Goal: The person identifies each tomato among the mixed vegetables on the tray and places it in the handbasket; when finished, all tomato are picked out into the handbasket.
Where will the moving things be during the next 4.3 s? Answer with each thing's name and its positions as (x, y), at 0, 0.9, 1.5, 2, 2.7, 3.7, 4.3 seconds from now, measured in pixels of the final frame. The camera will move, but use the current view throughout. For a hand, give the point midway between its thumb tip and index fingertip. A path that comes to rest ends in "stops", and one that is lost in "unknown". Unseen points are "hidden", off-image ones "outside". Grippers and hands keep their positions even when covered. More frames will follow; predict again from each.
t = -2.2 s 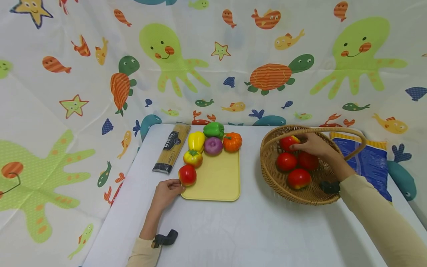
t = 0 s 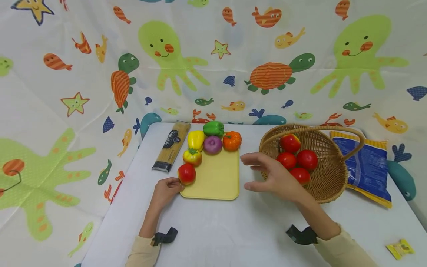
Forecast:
red tomato with yellow top: (187, 174) (187, 174) (187, 174) (188, 176) (189, 177) (231, 167) (275, 161)
right hand: (239, 173) (187, 172) (181, 173) (180, 175) (182, 177) (225, 165) (271, 159)

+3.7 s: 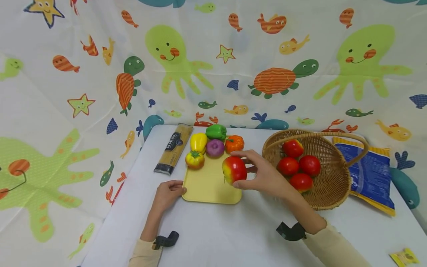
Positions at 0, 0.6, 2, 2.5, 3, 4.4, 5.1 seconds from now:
red tomato with yellow top: (234, 171) (278, 165) (290, 137) (286, 141) (281, 148) (277, 157) (277, 157)
right hand: (229, 169) (275, 163) (285, 135) (283, 139) (279, 147) (277, 152) (281, 147)

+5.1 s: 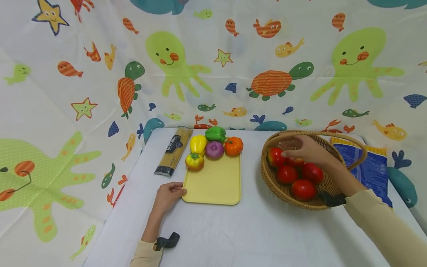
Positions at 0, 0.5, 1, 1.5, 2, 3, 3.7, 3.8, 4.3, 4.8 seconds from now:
yellow tomato with green stem: (195, 162) (195, 162) (195, 162) (195, 162) (195, 162) (195, 162) (196, 164) (196, 165) (200, 166) (233, 163)
right hand: (278, 147) (282, 155) (253, 167) (211, 165) (199, 160) (192, 161) (193, 163) (193, 164) (197, 164) (230, 161)

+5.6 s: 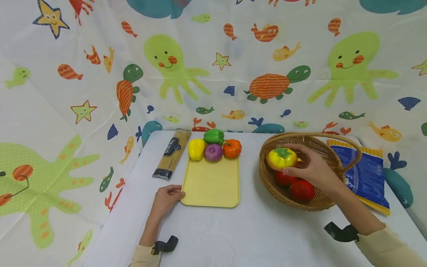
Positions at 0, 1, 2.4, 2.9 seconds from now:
yellow tomato with green stem: (282, 159) (298, 135) (284, 145) (284, 145)
right hand: (282, 157) (297, 134) (283, 142) (283, 142)

